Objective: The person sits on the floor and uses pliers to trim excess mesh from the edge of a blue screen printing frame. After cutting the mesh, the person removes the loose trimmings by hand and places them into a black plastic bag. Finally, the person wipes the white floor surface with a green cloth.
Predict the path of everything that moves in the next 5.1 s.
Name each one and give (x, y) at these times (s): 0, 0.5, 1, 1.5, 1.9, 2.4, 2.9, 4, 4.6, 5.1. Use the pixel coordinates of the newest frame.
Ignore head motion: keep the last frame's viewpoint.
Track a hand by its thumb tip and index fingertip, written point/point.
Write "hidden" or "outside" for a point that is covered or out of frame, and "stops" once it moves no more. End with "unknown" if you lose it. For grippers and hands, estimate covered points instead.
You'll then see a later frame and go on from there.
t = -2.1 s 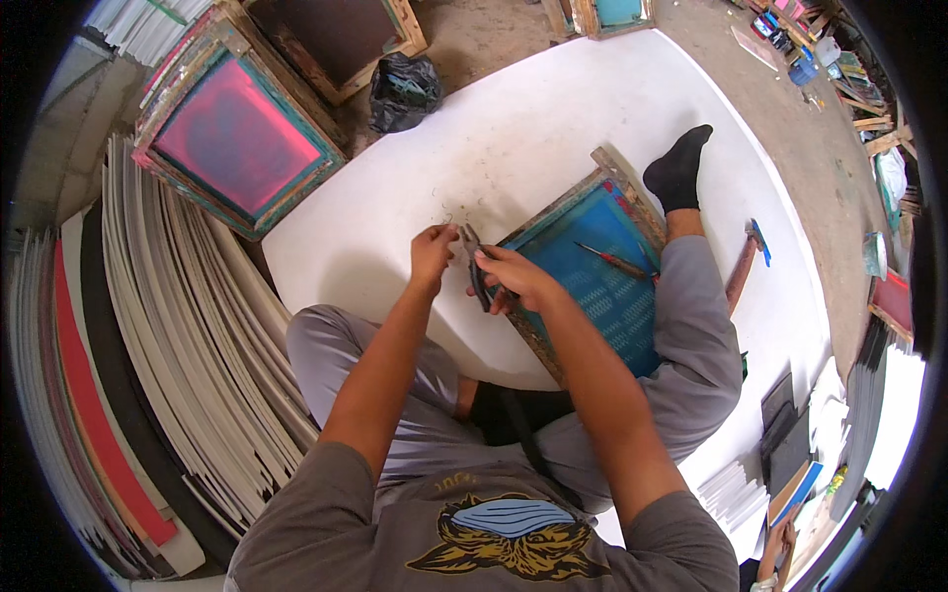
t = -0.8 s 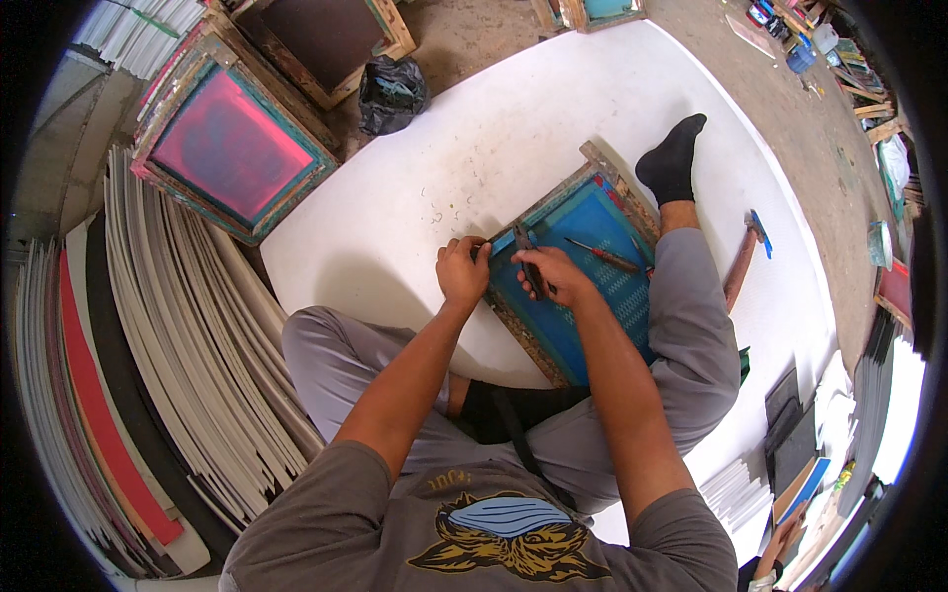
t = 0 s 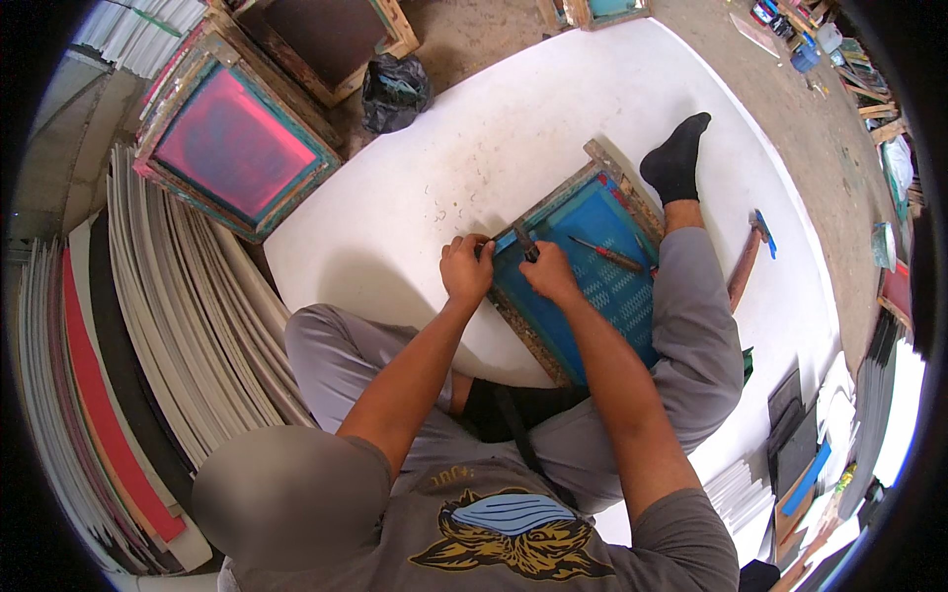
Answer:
dark-handled metal pliers: (529, 247) (471, 261) (530, 247) (547, 250) (551, 245) (552, 252) (546, 261) (546, 242) (545, 250) (534, 247)
left hand: (489, 244)/(485, 242) (448, 231)/(463, 240) (454, 222)/(450, 222) (475, 236)/(468, 234) (483, 236)/(478, 236) (491, 224)/(483, 222) stops
right hand: (524, 262)/(531, 261) (460, 256)/(465, 274) (518, 252)/(524, 262) (545, 263)/(560, 263) (549, 260)/(562, 262) (540, 257)/(555, 264) (539, 261)/(544, 272) (541, 250)/(550, 251) (535, 252)/(540, 266) (530, 258)/(544, 261)

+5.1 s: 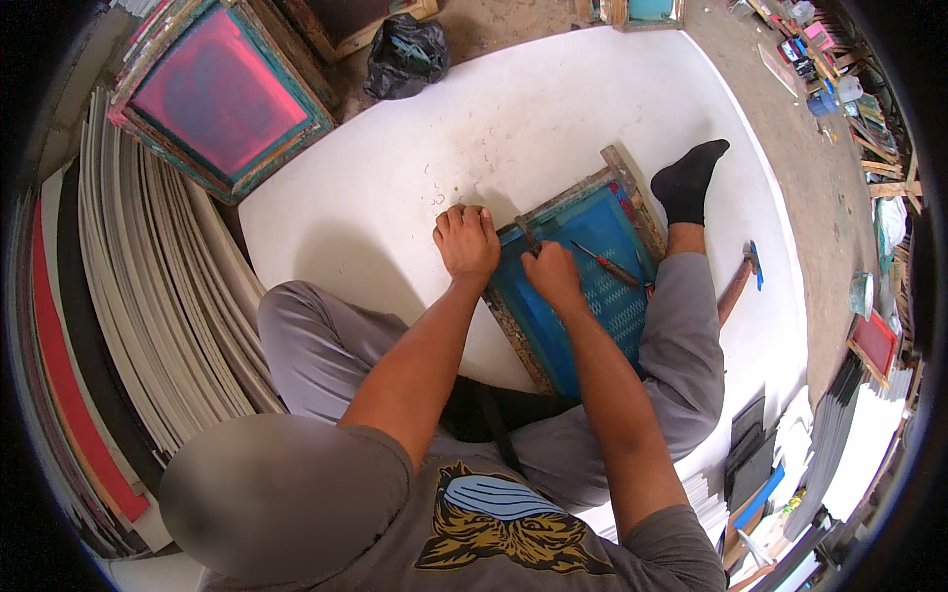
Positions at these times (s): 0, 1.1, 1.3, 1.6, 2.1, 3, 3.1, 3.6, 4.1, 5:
dark-handled metal pliers: (532, 244) (554, 250) (562, 254) (561, 251) (558, 245) (554, 253) (554, 253) (555, 250) stops
left hand: (486, 211)/(477, 210) (490, 220)/(485, 214) (501, 226)/(497, 221) (501, 225)/(498, 223) (502, 225)/(498, 224) (498, 226)/(491, 228) stops
right hand: (526, 255)/(539, 259) (542, 251)/(553, 265) (550, 256)/(564, 269) (549, 255)/(565, 266) (548, 259)/(565, 260) (548, 244)/(541, 256) (548, 244)/(542, 257) (540, 250)/(545, 265) (545, 237)/(535, 254) (538, 258)/(548, 259)

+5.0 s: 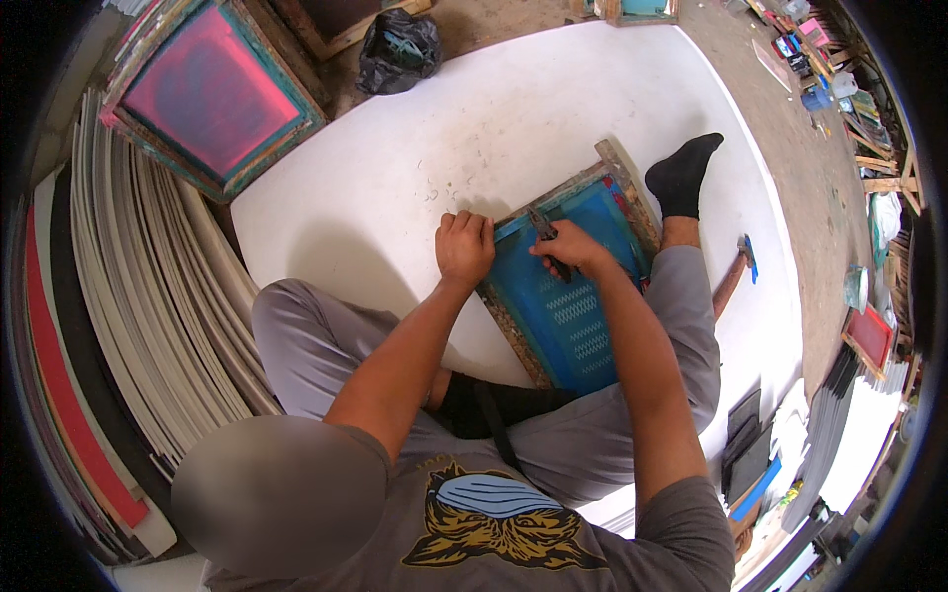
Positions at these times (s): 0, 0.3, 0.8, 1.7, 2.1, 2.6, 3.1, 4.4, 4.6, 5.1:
dark-handled metal pliers: (548, 238) (545, 238) (544, 236) (460, 245) (457, 250) (547, 262) (610, 250) (565, 254) (551, 257) (526, 252)
left hand: (489, 221)/(483, 225) (489, 221)/(484, 224) (491, 220)/(486, 224) (443, 214)/(458, 226) (418, 198)/(421, 197) (482, 227)/(474, 228) (495, 249)/(490, 246) (489, 262)/(481, 262) (477, 224)/(462, 222) (469, 192)/(456, 195)
right hand: (532, 252)/(542, 253) (533, 248)/(539, 250) (536, 246)/(542, 252) (447, 244)/(452, 259) (452, 235)/(445, 259) (535, 258)/(527, 268) (604, 242)/(591, 251) (556, 247)/(548, 256) (538, 254)/(534, 258) (518, 254)/(513, 255)

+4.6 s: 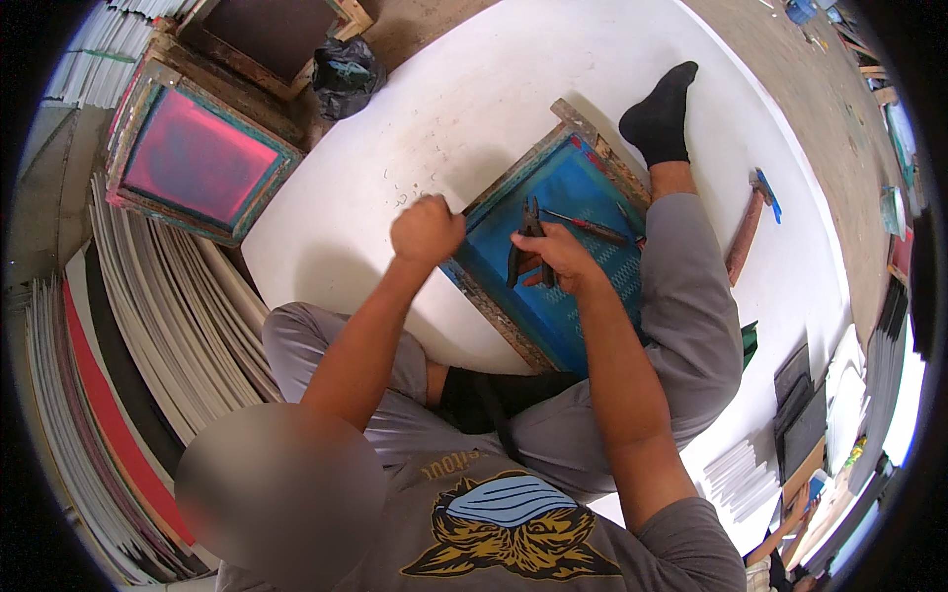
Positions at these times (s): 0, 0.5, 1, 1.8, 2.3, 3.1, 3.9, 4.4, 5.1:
dark-handled metal pliers: (530, 235) (504, 235) (503, 230) (502, 234) (503, 231) (428, 234) (513, 222) (517, 219) (520, 217)
left hand: (449, 218)/(436, 219) (437, 189)/(429, 194) (489, 195)/(479, 196) (478, 186)/(475, 194) (465, 182)/(471, 191) (414, 209)/(423, 213) (458, 196)/(453, 210) stops
right hand: (513, 234)/(516, 240) (493, 238)/(494, 241) (496, 230)/(494, 241) (490, 232)/(493, 243) (489, 235)/(493, 245) (419, 225)/(419, 251) (504, 209)/(500, 236) (506, 212)/(507, 233) (505, 231)/(512, 234)

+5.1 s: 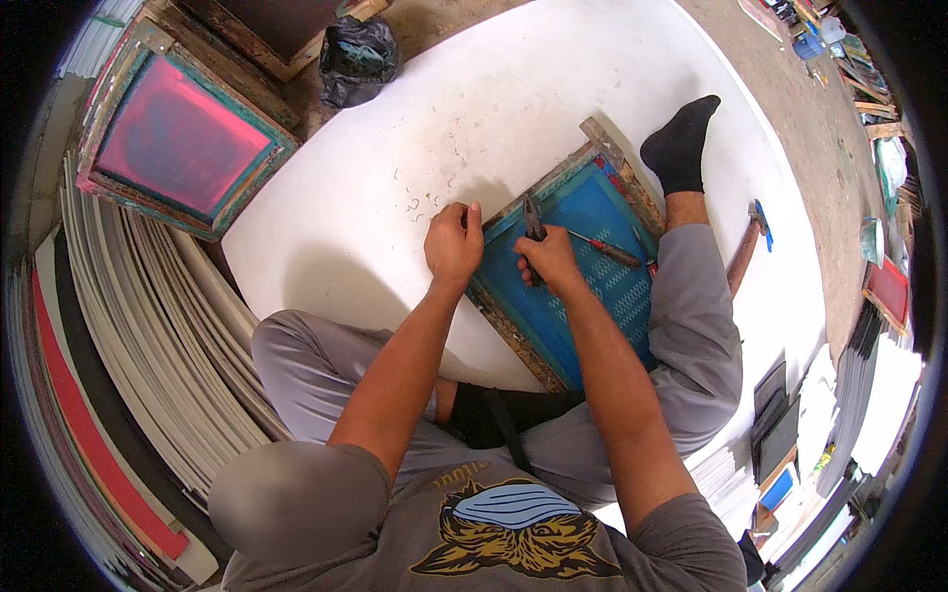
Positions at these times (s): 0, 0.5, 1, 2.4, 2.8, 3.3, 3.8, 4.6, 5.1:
dark-handled metal pliers: (535, 231) (468, 239) (479, 243) (531, 234) (527, 231) (533, 230) (545, 231) (546, 225) (545, 223)
left hand: (475, 204)/(468, 218) (449, 203)/(464, 218) (426, 201)/(419, 207) (474, 214)/(464, 217) stops
right hand: (518, 245)/(524, 247) (457, 238)/(462, 263) (486, 225)/(459, 246) (510, 249)/(519, 249) (511, 247)/(517, 249) (520, 240)/(529, 243) (537, 223)/(531, 240) (530, 227)/(533, 241) (530, 234)/(537, 245)

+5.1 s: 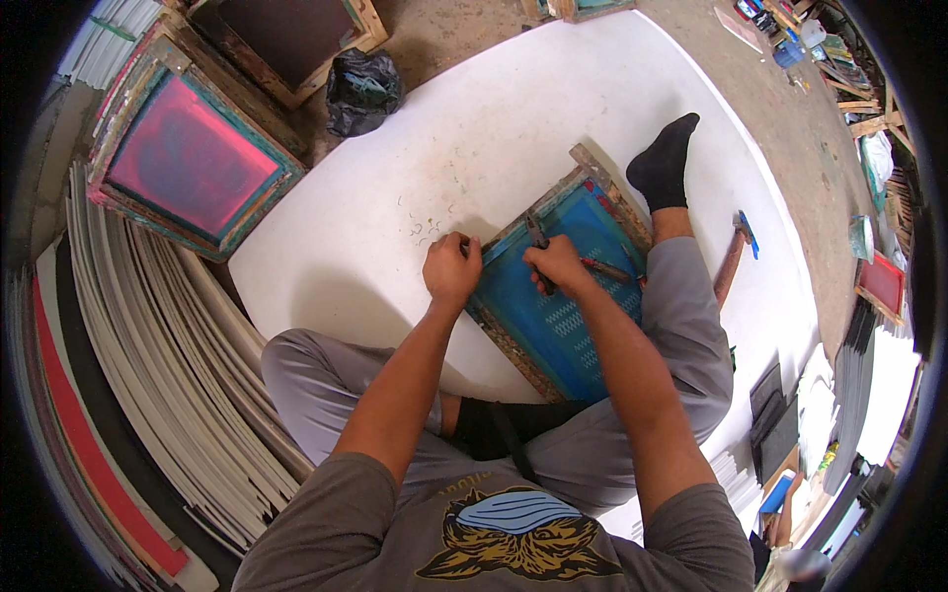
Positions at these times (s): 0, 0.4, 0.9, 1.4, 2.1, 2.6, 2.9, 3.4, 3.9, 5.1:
dark-handled metal pliers: (539, 244) (540, 239) (458, 266) (527, 248) (556, 236) (559, 241) (560, 251) (549, 244) stops
left hand: (475, 239)/(465, 245) (475, 238)/(466, 243) (436, 233)/(451, 245) (423, 226)/(412, 223) (487, 242)/(479, 240) (489, 243)/(480, 241) (488, 243)/(479, 243) stops
right hand: (526, 255)/(533, 266) (534, 251)/(545, 258) (444, 263)/(447, 286) (512, 257)/(524, 265) (551, 249)/(567, 253) (546, 247)/(561, 260) (548, 247)/(551, 264) (540, 239)/(541, 256) (542, 241)/(546, 255) (535, 248)/(539, 259)

